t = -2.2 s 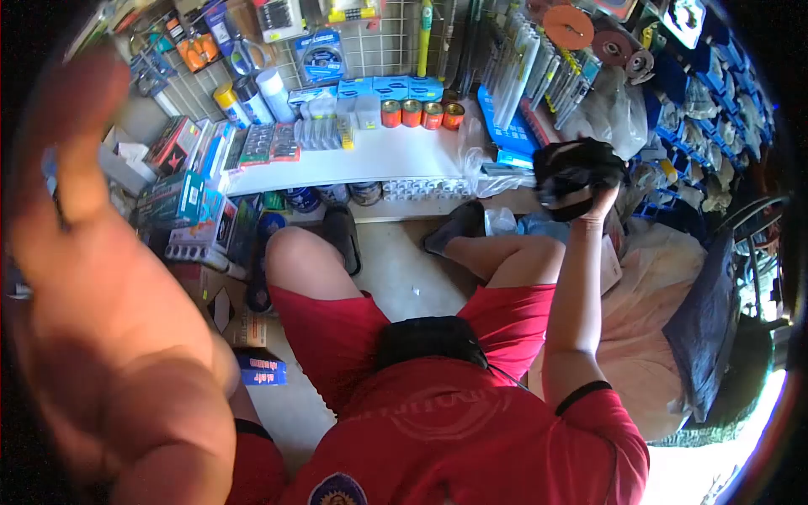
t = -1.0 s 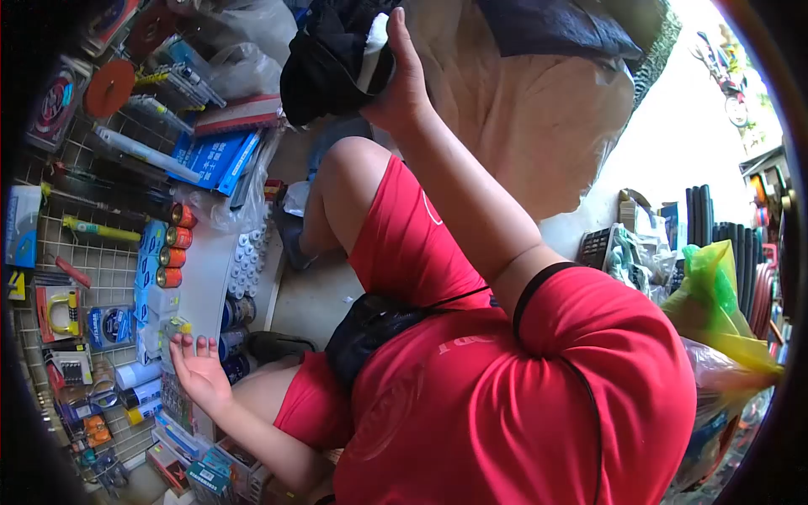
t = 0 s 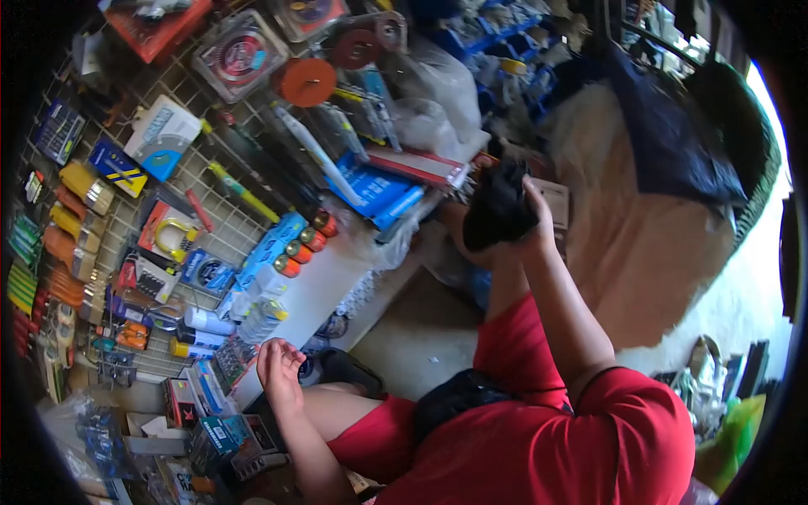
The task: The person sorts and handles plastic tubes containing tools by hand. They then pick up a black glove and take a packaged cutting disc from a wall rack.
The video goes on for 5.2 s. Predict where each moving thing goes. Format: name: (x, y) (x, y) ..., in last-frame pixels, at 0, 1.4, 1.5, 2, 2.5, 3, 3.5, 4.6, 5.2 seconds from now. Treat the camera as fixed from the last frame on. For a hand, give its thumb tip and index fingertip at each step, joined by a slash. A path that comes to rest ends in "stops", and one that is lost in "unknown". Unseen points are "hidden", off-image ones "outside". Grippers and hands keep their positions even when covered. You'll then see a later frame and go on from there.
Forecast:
black cloth glove with white band: (499, 206) (404, 349) (401, 347) (376, 268) (396, 269) (400, 272) (407, 274) (418, 280) (400, 295)
white and blue EHWA cutting disc package: (162, 136) (162, 136) (162, 136) (162, 136) (162, 136) (163, 138) (161, 139) (146, 146) (258, 265)
left hand: (273, 344)/(281, 343) (290, 322)/(299, 320) (290, 323)/(298, 321) (263, 281)/(264, 270) (160, 186)/(174, 181) (162, 171)/(170, 168) (154, 174)/(162, 172) (131, 176)/(137, 167) (265, 295)/(247, 275)
right hand: (527, 176)/(501, 172) (407, 387)/(388, 343) (404, 385)/(388, 345) (395, 303)/(381, 279) (409, 294)/(402, 279) (412, 296)/(404, 279) (413, 293)/(410, 280) (424, 307)/(415, 282) (410, 297)/(401, 260)

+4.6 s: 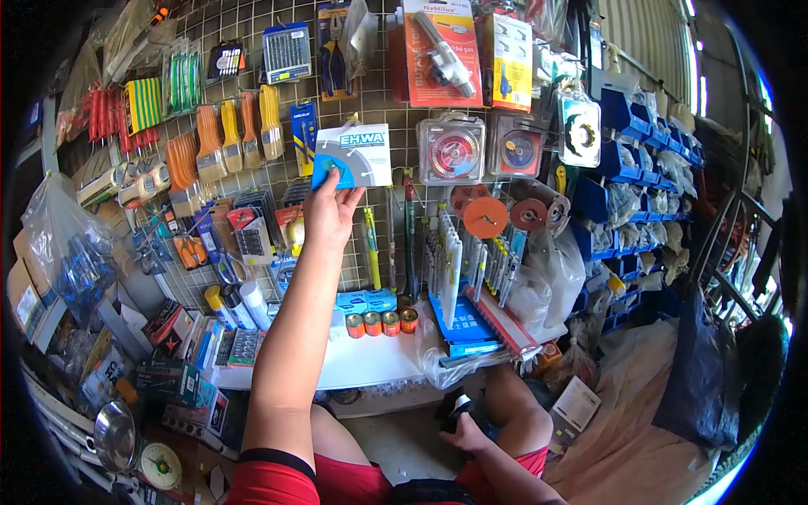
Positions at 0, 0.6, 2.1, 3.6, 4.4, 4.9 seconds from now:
black cloth glove with white band: (453, 409) (459, 413) (380, 416) (371, 365) (374, 386) (411, 369)
white and blue EHWA cutting disc package: (352, 157) (374, 322) (349, 386) (328, 355) (340, 353) (371, 372)
left hand: (334, 170)/(337, 165) (367, 347)/(359, 321) (330, 410)/(346, 400) (333, 380)/(331, 362) (328, 396)/(340, 373) (360, 397)/(369, 379)
right hand: (443, 430)/(449, 409) (467, 419)/(476, 391) (376, 453)/(372, 430) (354, 392)/(349, 373) (340, 419)/(339, 385) (395, 373)/(393, 364)

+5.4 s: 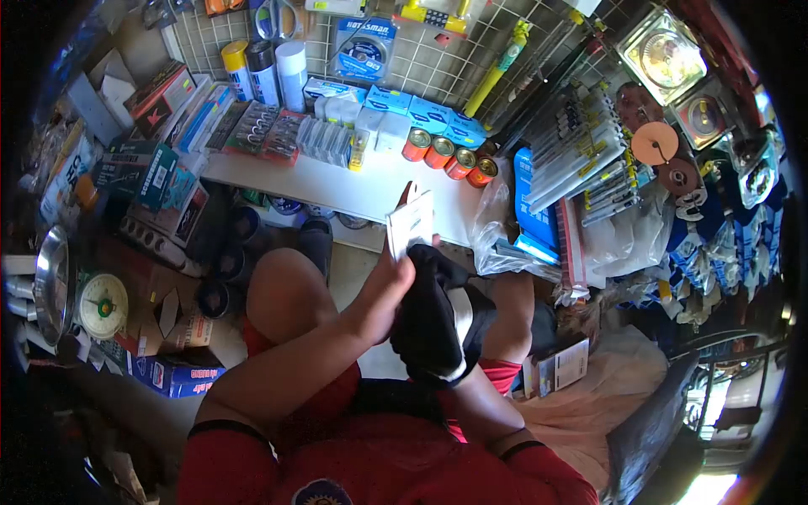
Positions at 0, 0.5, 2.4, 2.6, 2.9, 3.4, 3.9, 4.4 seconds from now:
black cloth glove with white band: (439, 316) (417, 293) (396, 286) (428, 261) (449, 256) (434, 334) (434, 322) (439, 320)
white and blue EHWA cutting disc package: (410, 225) hidden hidden (370, 254) (371, 297) (346, 305) (441, 216) (466, 221)
left hand: (402, 257)/(414, 206) (346, 273)/(436, 251) (346, 240)/(403, 235) (364, 271)/(404, 238) (367, 287)/(410, 262) (332, 265)/(367, 264) (410, 198)/(400, 179) (451, 246)/(450, 206)
right hand: (398, 322)/(399, 288) (363, 348)/(358, 312) (397, 275)/(376, 235) (387, 286)/(381, 242) (426, 274)/(441, 228) (479, 308)/(453, 296) (456, 299)/(438, 295) (459, 296)/(438, 297)

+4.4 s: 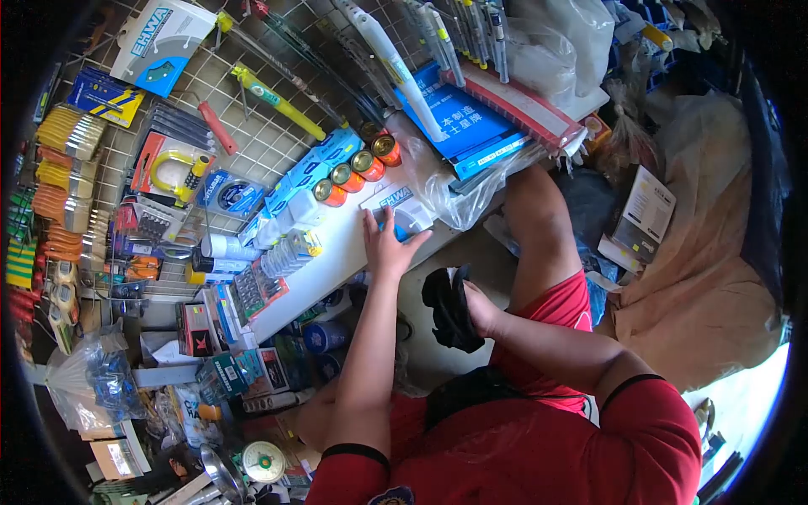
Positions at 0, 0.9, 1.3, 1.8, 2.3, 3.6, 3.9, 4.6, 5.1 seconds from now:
black cloth glove with white band: (452, 308) (462, 314) (463, 314) (463, 282) (461, 272) (445, 312) (442, 296) (441, 283) (450, 296)
white and blue EHWA cutting disc package: (162, 45) (162, 45) (162, 45) (162, 45) (162, 45) (162, 45) (162, 45) (151, 52) (62, 142)
left hand: (421, 234)/(387, 208) (406, 244)/(393, 211) (408, 241)/(393, 220) (407, 240)/(383, 218) (393, 246)/(375, 232) (220, 173)/(220, 147) (165, 96)/(194, 92) (144, 91)/(161, 81) (69, 197)/(73, 169)
right hand: (451, 275)/(437, 290) (456, 279)/(444, 298) (455, 281)/(444, 294) (449, 297)/(461, 282) (453, 266)/(449, 240) (437, 298)/(432, 301) (442, 303)/(425, 295) (437, 278)/(417, 279) (444, 278)/(420, 286)

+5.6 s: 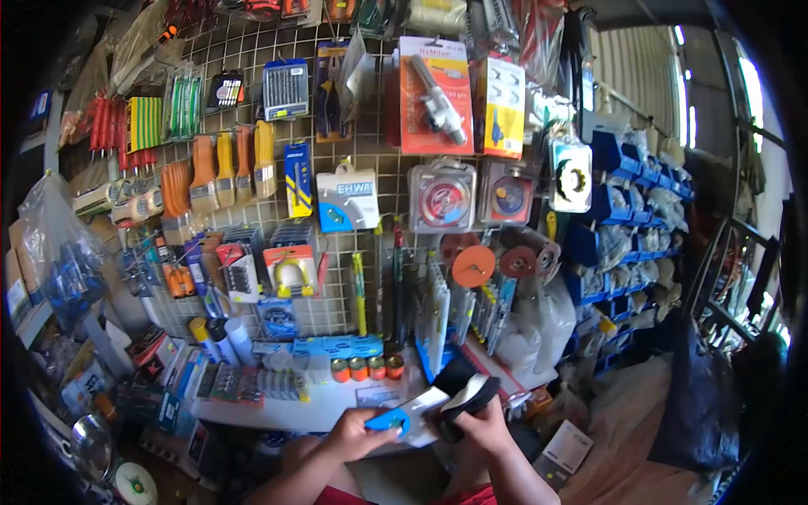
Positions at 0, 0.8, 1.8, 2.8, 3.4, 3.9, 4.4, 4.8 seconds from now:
black cloth glove with white band: (465, 394) (494, 390) (397, 394) (464, 383) (407, 406) (401, 426) (410, 406) (367, 432)
white and blue EHWA cutting disc package: (407, 418) (410, 388) (384, 357) (416, 403) (380, 420) (391, 398) (371, 383) (360, 374)
left hand: (392, 428)/(395, 416) (395, 404)/(407, 388) (364, 386)/(395, 377) (405, 418)/(413, 402) (389, 417)/(401, 386) (399, 437)/(396, 379) (368, 417)/(399, 385) (366, 391)/(381, 382)
right hand: (449, 410)/(456, 397) (484, 381)/(493, 365) (371, 410)/(380, 389) (455, 386)/(465, 370) (368, 426)/(385, 399) (363, 416)/(383, 385) (383, 420)/(397, 400) (380, 420)/(394, 399)

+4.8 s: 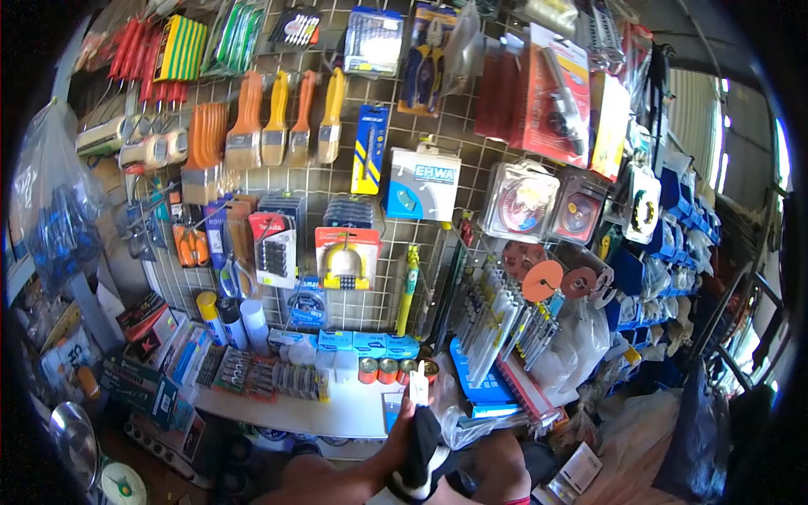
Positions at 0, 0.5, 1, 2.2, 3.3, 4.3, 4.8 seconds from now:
black cloth glove with white band: (422, 454) (439, 426) (473, 437) (420, 483) (423, 485) (417, 492) (415, 484)
white and blue EHWA cutting disc package: (418, 389) (432, 397) (446, 415) (412, 411) stops
left hand: (431, 412)/(436, 397) (438, 411)/(423, 383) (427, 426)/(425, 411) (396, 417)/(390, 400) (400, 437)/(404, 412) (407, 432)/(406, 404) (451, 215)/(441, 201)
right hand: (439, 443)/(455, 419) (430, 436)/(440, 409) (469, 429)/(470, 422) (414, 476)/(416, 476) (410, 482)/(417, 482) (405, 490)/(410, 495) (414, 479)/(401, 480)

